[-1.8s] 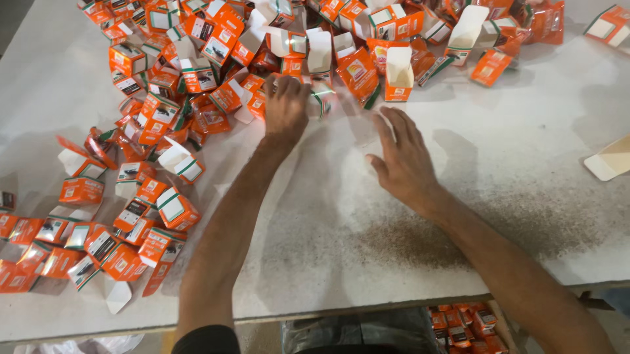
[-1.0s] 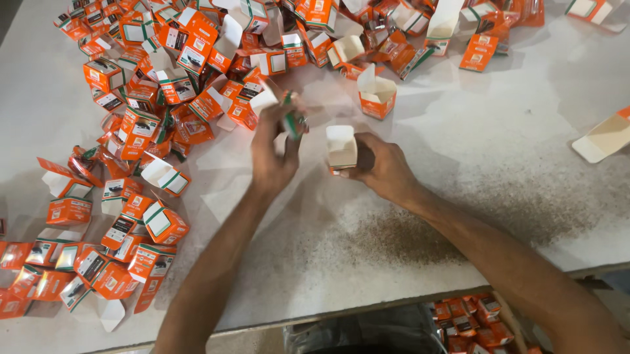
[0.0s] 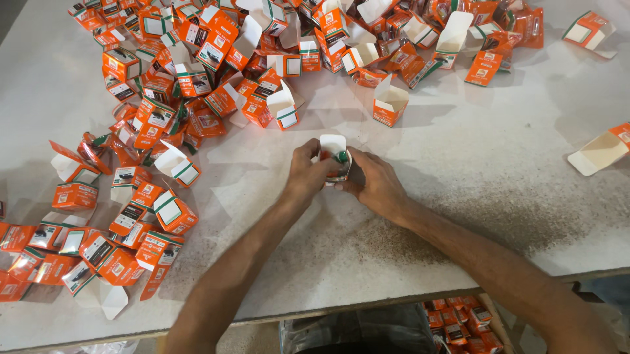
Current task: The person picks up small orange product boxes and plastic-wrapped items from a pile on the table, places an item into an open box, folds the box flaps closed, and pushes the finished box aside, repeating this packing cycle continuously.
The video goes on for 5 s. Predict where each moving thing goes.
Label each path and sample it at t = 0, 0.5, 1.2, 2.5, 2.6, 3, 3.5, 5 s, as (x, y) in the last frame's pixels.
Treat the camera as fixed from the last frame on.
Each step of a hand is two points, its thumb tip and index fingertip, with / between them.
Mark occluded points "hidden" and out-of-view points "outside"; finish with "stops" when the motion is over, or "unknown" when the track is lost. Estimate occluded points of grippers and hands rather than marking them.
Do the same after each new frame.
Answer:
small orange product box: (334, 159) (334, 159) (337, 168) (554, 89) stops
small orange product box: (390, 102) (390, 102) (390, 102) (412, 99) (400, 109) (383, 127) (361, 142) (332, 162)
orange plastic-wrapped item: hidden hidden hidden hidden hidden (380, 75) (342, 115) (333, 165)
left hand: (337, 163)/(332, 152) (319, 156)/(337, 157) (337, 180)/(335, 160) (363, 105)/(374, 75) (380, 91)/(376, 59) (370, 92)/(372, 82) (340, 132)/(338, 100) (335, 167)/(326, 149)
right hand: (337, 187)/(343, 147) (348, 183)/(338, 155) (344, 185)/(350, 162) (392, 117)/(421, 95) (389, 128)/(419, 101) (384, 147)/(393, 109) (357, 166)/(368, 134) (334, 191)/(337, 157)

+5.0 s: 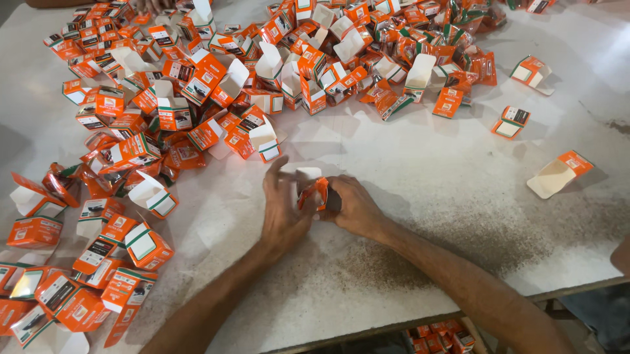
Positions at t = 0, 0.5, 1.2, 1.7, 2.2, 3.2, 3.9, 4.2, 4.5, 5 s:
small orange product box: (313, 190) (312, 188) (313, 192) (316, 196) (321, 194) (414, 122) stops
small orange product box: (264, 141) (264, 141) (264, 141) (264, 141) (264, 141) (315, 182) (321, 184) (312, 189) (309, 191) (306, 192)
orange plastic-wrapped item: hidden hidden hidden hidden hidden (159, 150) (323, 200) (317, 192) (311, 193) hidden
left hand: (316, 195)/(307, 177) (316, 188)/(308, 178) (316, 190)/(316, 178) (318, 201)/(314, 190) (320, 209)/(318, 200) (195, 173)/(180, 146) (308, 206)/(319, 184) (307, 194)/(306, 179) (306, 190)/(304, 184) (299, 188)/(292, 191)
right hand: (315, 218)/(317, 184) (316, 214)/(323, 176) (316, 216)/(327, 194) (319, 213)/(333, 187) (324, 212)/(326, 196) (316, 203)/(322, 169) (324, 215)/(321, 183) (315, 219)/(317, 180) (316, 217)/(319, 178) (312, 219)/(303, 189)

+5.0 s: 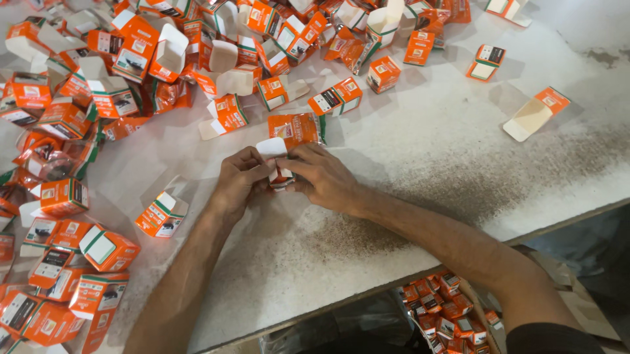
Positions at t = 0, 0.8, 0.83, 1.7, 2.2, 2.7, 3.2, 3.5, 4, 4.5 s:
small orange product box: (278, 165) (288, 178) (289, 178) (469, 43) stops
small orange product box: (335, 98) (335, 98) (335, 98) (347, 104) (301, 161) (292, 157) (290, 155) (290, 157) (291, 160) (295, 165)
orange plastic-wrapped item: (296, 129) (296, 129) (296, 129) (311, 137) (295, 162) (290, 161) (293, 163) (293, 162) hidden hidden
left hand: (273, 161)/(266, 165) (287, 188)/(283, 180) (287, 188)/(283, 180) (311, 148)/(314, 120) (295, 176)/(293, 154) (300, 170)/(289, 158) (292, 153)/(292, 152) (292, 157)/(293, 156) (292, 156)/(294, 149) (300, 181)/(295, 159)
right hand: (290, 191)/(276, 162) (295, 188)/(294, 167) (295, 189)/(294, 170) (349, 106)/(347, 89) (300, 187)/(293, 142) (305, 182)/(298, 144) (302, 185)/(300, 139) (306, 181)/(295, 143) (306, 180)/(296, 150) (306, 179)/(312, 152)

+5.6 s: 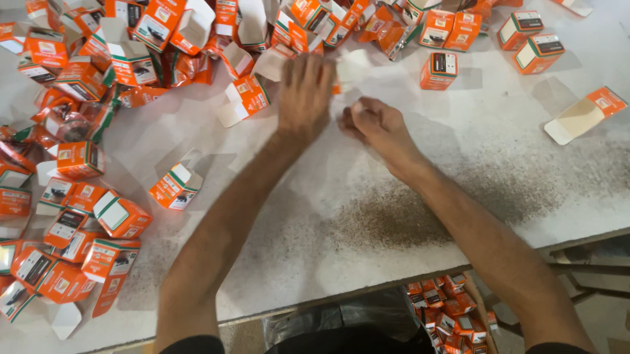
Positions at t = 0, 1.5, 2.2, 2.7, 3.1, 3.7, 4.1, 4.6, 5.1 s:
small orange product box: (340, 77) (307, 137) (304, 142) (310, 152) (311, 151) (394, 59) (407, 39) stops
small orange product box: (246, 97) (246, 97) (246, 97) (246, 97) (246, 97) (247, 94) (311, 126) (306, 148) (312, 149)
orange plastic-wrapped item: hidden hidden hidden hidden hidden hidden (194, 70) (224, 104) (311, 151)
left hand: (329, 86)/(330, 61) (306, 146)/(307, 133) (300, 139)/(310, 135) (307, 151)/(312, 128) (312, 158)/(313, 144) (246, 106)/(232, 83) (245, 109)/(238, 78) (228, 117)/(218, 85) (310, 165)/(311, 143)
right hand: (358, 108)/(350, 106) (313, 169)/(314, 127) (320, 165)/(317, 137) (316, 163)/(328, 136) (316, 161)/(324, 132) (339, 125)/(357, 74) (311, 150)/(320, 118) (311, 170)/(310, 134) (315, 173)/(316, 145)

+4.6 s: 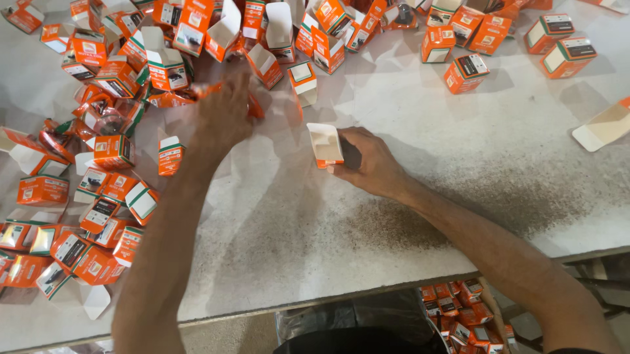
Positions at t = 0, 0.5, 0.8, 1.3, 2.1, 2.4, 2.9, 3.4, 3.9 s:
small orange product box: (327, 147) (332, 148) (331, 143) (327, 142) (332, 151) (336, 157) (426, 62) (435, 60) (435, 60)
small orange product box: (303, 82) (303, 82) (303, 82) (303, 82) (303, 82) (303, 82) (304, 76) (328, 136) (334, 145)
orange plastic-wrapped item: (246, 102) (331, 150) (336, 150) hidden hidden hidden hidden hidden hidden
orange plastic-wrapped item: hidden (224, 114) (224, 114) (224, 114) (224, 114) (224, 114) (224, 114) (232, 114) (325, 148)
left hand: (249, 115)/(241, 84) (329, 165)/(331, 143) (329, 153)/(330, 140) (326, 135)/(325, 126) (330, 167)/(330, 145) (332, 169)/(329, 156) (307, 102)/(300, 84) (241, 116)/(220, 89) (328, 150)/(324, 148)
right hand: (329, 170)/(329, 134) (332, 173)/(334, 145) (331, 174)/(335, 145) (333, 167)/(338, 132) (337, 166)/(350, 136) (333, 169)/(338, 148) (371, 119)/(387, 75) (330, 160)/(338, 112) (337, 169)/(333, 133)

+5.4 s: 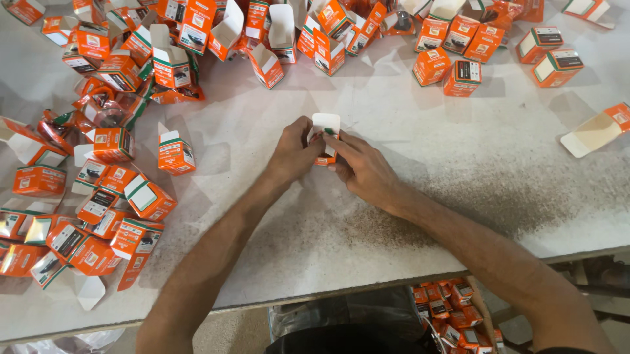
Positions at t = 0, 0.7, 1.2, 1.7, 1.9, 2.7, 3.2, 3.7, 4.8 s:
small orange product box: (326, 140) (325, 149) (327, 147) (420, 78) stops
small orange product box: (175, 152) (175, 152) (175, 152) (225, 133) (332, 127) (321, 147) (318, 140) (318, 144) (319, 152)
orange plastic-wrapped item: hidden hidden (178, 94) (178, 94) (178, 94) (244, 97) (321, 149) (321, 147) hidden
left hand: (323, 135)/(322, 134) (325, 166)/(328, 144) (321, 170)/(327, 155) (238, 152)/(212, 129) (287, 145)/(285, 123) (255, 115)/(244, 100) (323, 168)/(323, 143) (324, 147)/(322, 141) (317, 167)/(319, 147)
right hand: (333, 167)/(326, 136) (332, 162)/(343, 139) (339, 166)/(334, 153) (322, 164)/(325, 121) (332, 153)/(339, 111) (331, 166)/(331, 133) (325, 173)/(326, 138) (326, 170)/(327, 129) (329, 171)/(335, 143)

